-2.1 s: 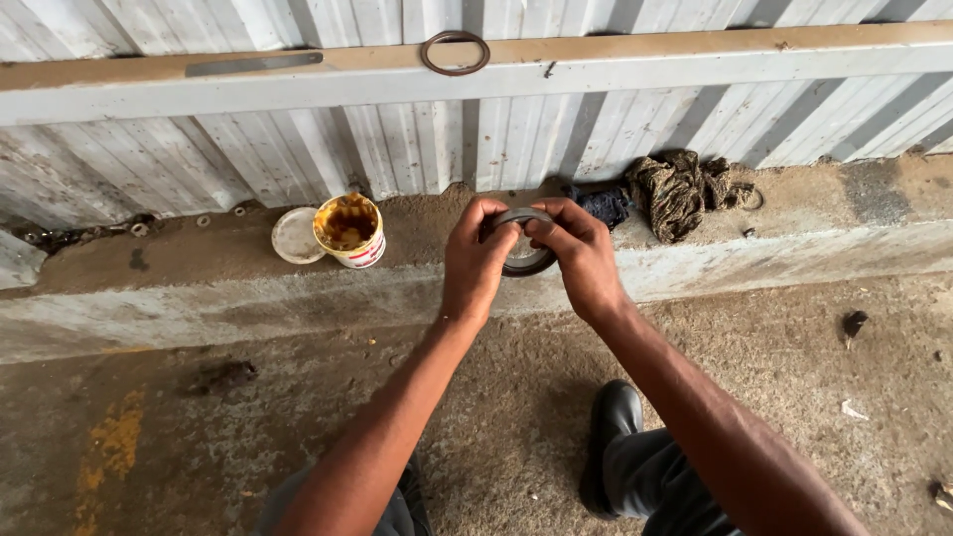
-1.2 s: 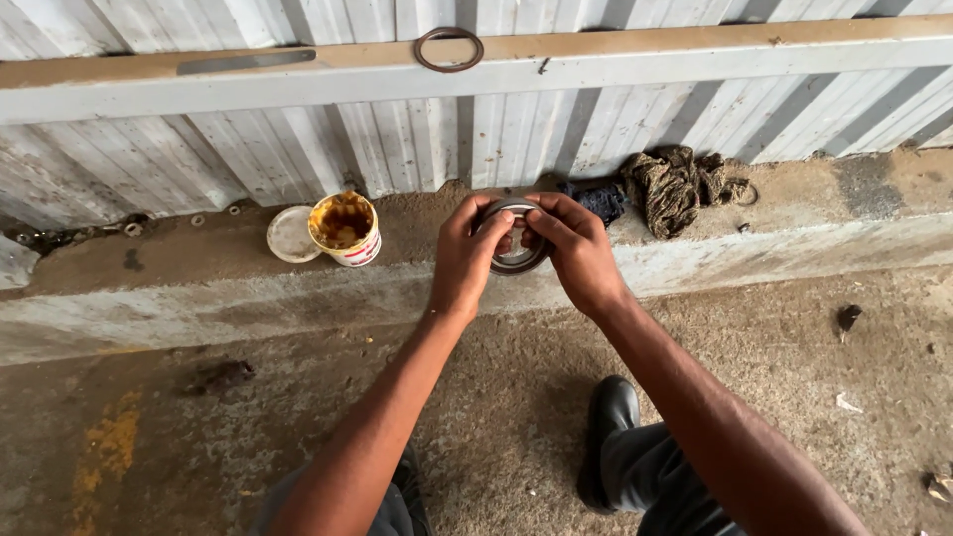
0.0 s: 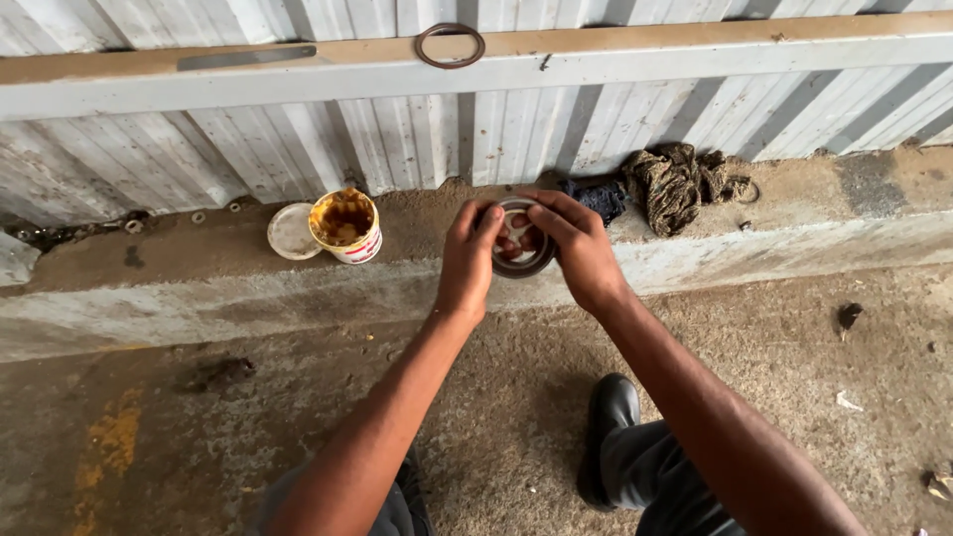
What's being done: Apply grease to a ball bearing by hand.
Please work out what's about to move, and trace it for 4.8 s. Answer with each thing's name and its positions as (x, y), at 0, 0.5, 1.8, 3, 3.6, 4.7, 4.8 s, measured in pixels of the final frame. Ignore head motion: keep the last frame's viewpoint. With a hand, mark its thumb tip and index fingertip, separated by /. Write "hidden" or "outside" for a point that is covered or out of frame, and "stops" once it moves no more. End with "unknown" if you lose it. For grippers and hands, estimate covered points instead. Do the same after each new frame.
steel ball bearing: (517, 237) (506, 221) (473, 246) (469, 212) (467, 223) (495, 226) (496, 222)
brown woven rag: (673, 188) (673, 188) (673, 188) (512, 271) (509, 228) (508, 261) (516, 263)
left hand: (498, 210)/(506, 213) (471, 203)/(479, 200) (421, 218)/(473, 210) (441, 182)/(480, 170) (440, 184)/(478, 190) (447, 192)/(501, 200) (447, 194)/(501, 198)
right hand: (537, 210)/(520, 197) (539, 207)/(525, 197) (615, 207)/(615, 197) (487, 247)/(496, 184) (478, 252)/(479, 192) (496, 284)/(468, 240) (494, 278)/(473, 227)

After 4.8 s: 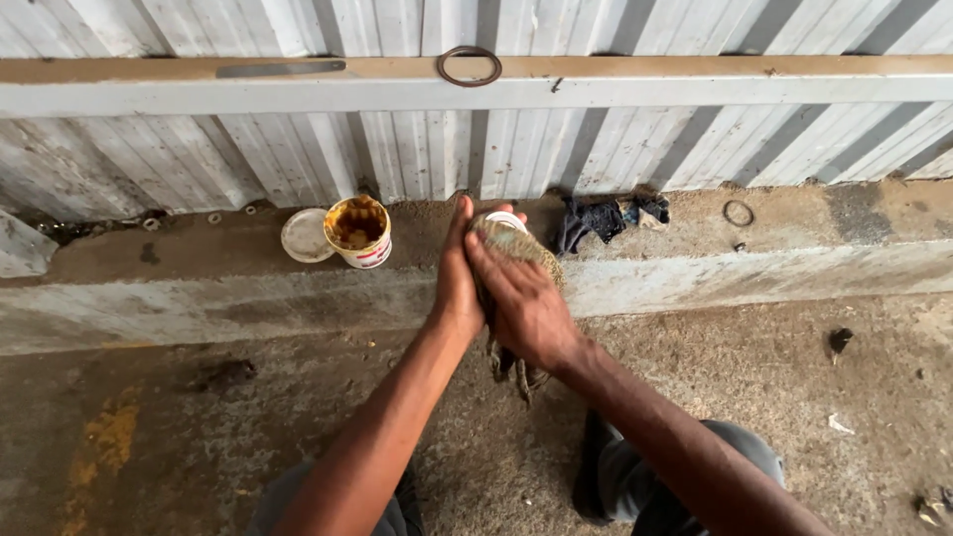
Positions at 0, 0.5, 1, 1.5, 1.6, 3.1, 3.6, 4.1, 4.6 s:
steel ball bearing: (500, 235) (468, 236) (499, 254) (506, 241) (509, 240) (504, 218) (498, 218) (493, 211) (466, 207)
brown woven rag: (518, 275) (507, 281) (520, 296) (521, 285) (515, 284) (514, 279) (514, 274) (512, 282) (536, 274)
left hand: (454, 206)/(505, 212) (426, 200)/(462, 195) (476, 205)/(511, 209) (471, 205)/(498, 203) (494, 212)/(503, 212) (467, 202)/(476, 202) (458, 204)/(470, 204) (456, 205)/(473, 211) (434, 207)/(452, 209)
right hand: (496, 289)/(477, 238) (506, 270)/(493, 242) (540, 229)/(547, 226) (548, 238)/(534, 231) (552, 233)/(538, 227) (542, 241)/(537, 220) (534, 242)/(524, 219) (527, 246)/(514, 229) (584, 205)/(576, 200)

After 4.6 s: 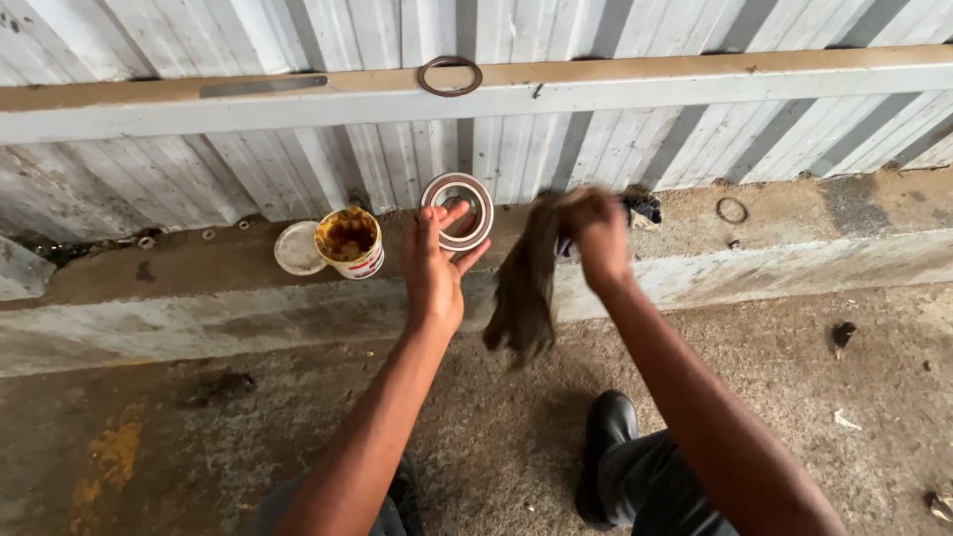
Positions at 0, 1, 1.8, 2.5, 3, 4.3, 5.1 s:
steel ball bearing: (456, 211) (462, 241) (489, 258) (500, 280) (498, 288) (495, 272) (508, 285)
brown woven rag: (529, 275) (558, 223) stops
left hand: (423, 212)/(442, 214) (404, 218)/(459, 206) (465, 225)/(483, 236) (509, 276)/(521, 265) (499, 279)/(513, 278) (503, 264)/(519, 258) (510, 273)/(524, 271)
right hand: (574, 205)/(567, 201) (477, 288)/(467, 265) (483, 302)/(509, 207) (503, 283)/(493, 258) (515, 263)/(477, 276) (505, 287)/(507, 223) (529, 241)/(493, 284)

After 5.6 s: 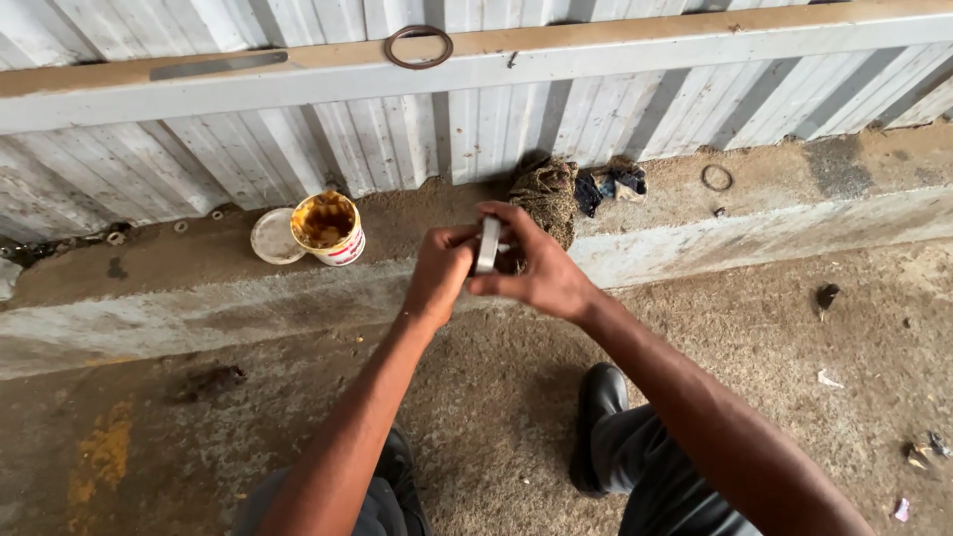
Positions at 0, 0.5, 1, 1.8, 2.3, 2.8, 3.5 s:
steel ball bearing: (487, 249) (479, 249) (478, 238) (501, 269) (497, 311) (512, 313) (508, 305)
left hand: (487, 242)/(501, 236) (476, 238)/(495, 227) (475, 232)/(491, 222) (486, 246)/(496, 250) (486, 287)/(499, 295) (500, 302)/(509, 302) (498, 297)/(512, 292)
right hand: (473, 291)/(484, 212) (473, 301)/(475, 207) (467, 282)/(474, 195) (504, 230)/(485, 248) (495, 267)/(476, 297) (514, 276)/(494, 297) (490, 311)/(497, 262)

